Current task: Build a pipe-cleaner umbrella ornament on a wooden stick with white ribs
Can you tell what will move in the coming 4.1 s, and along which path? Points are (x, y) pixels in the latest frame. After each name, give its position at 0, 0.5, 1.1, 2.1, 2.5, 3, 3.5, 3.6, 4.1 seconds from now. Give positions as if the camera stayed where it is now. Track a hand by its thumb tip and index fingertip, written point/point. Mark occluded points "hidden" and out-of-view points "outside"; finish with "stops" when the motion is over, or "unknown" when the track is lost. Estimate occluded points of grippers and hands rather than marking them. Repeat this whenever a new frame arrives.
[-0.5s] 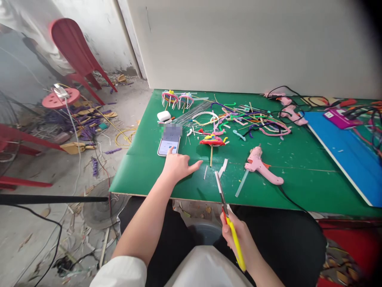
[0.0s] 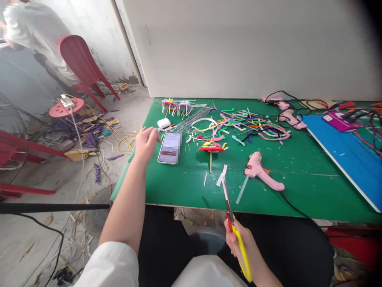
narrow white strip: (225, 188) (227, 190) (230, 191) (230, 192) (230, 192) (232, 192) (234, 191) (232, 191) (220, 187)
left hand: (157, 133)/(160, 144) (165, 136)/(168, 136) (169, 138)/(171, 138) (165, 134)/(170, 135) (169, 136)/(171, 136) (171, 140)/(174, 141) (174, 142)/(176, 144) (180, 147)/(180, 151) (212, 189)/(209, 196)

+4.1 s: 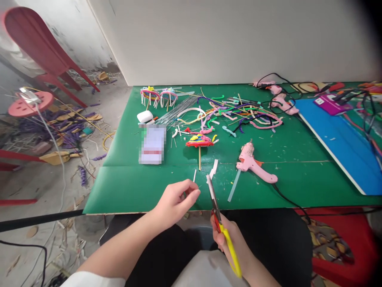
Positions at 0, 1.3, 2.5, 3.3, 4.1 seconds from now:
scissors with yellow and red handles: (218, 219) (209, 222) (208, 222) (211, 221) (212, 222)
narrow white strip: (210, 186) (194, 190) stops
left hand: (199, 192)/(197, 199) (192, 182)/(189, 188) stops
right hand: (210, 230)/(215, 232) (200, 236)/(207, 232) (199, 235)/(208, 233) (204, 239)/(210, 234) (206, 239)/(214, 236)

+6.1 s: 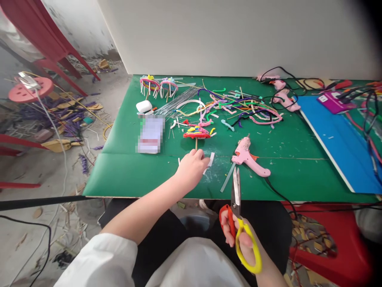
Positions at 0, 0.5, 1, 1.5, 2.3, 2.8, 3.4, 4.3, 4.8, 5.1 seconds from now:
scissors with yellow and red handles: (238, 215) (230, 215) (223, 214) stops
wider white strip: (206, 169) (198, 162) (194, 163) (198, 168) (201, 173) stops
left hand: (206, 165)/(205, 165) (196, 158)/(193, 158) (192, 160)/(188, 146) (197, 165)/(193, 151) (201, 170)/(198, 158) (201, 170)/(198, 158) (201, 171)/(198, 158) (204, 172)/(200, 178) stops

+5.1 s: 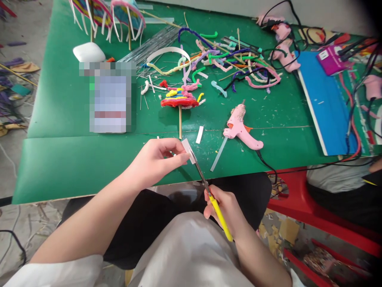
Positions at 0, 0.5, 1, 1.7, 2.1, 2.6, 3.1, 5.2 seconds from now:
left hand: (192, 156)/(185, 163) (192, 156)/(186, 162) (192, 150)/(185, 162) (191, 153)/(184, 166) (192, 155)/(185, 168) (193, 153)/(185, 165) (190, 151)/(184, 163) (180, 145)/(177, 154)
right hand: (206, 210)/(212, 205) (206, 207)/(212, 204) (205, 205)/(211, 204) (198, 207)/(204, 203) (200, 208)/(205, 204) (200, 204)/(207, 205) (203, 209)/(206, 204) (199, 218)/(206, 204)

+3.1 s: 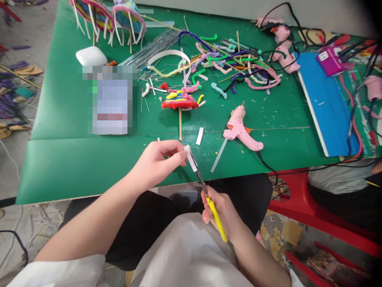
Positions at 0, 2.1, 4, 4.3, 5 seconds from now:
wider white strip: (191, 158) (183, 150) (188, 155) stops
left hand: (190, 153)/(185, 165) (180, 147)/(178, 156) (185, 150)/(181, 160) stops
right hand: (203, 210)/(207, 205) (200, 219)/(206, 205) (195, 216)/(208, 206) (195, 218)/(207, 205) (195, 214)/(209, 207)

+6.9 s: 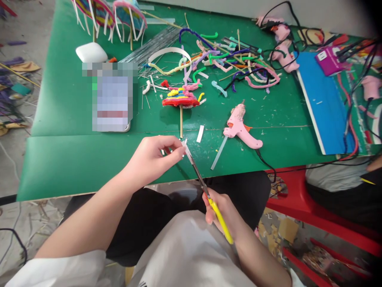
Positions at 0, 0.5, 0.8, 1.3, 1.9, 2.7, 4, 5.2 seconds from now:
wider white strip: (187, 153) (188, 153) (188, 152) (188, 152) (189, 150) (192, 156) (192, 156) (193, 160)
left hand: (187, 149)/(182, 157) (187, 148)/(182, 157) (187, 148)/(183, 157) (188, 148)/(183, 157) (191, 152)/(185, 157) (193, 158)/(187, 163) (192, 152)/(185, 157) (192, 156)/(187, 162)

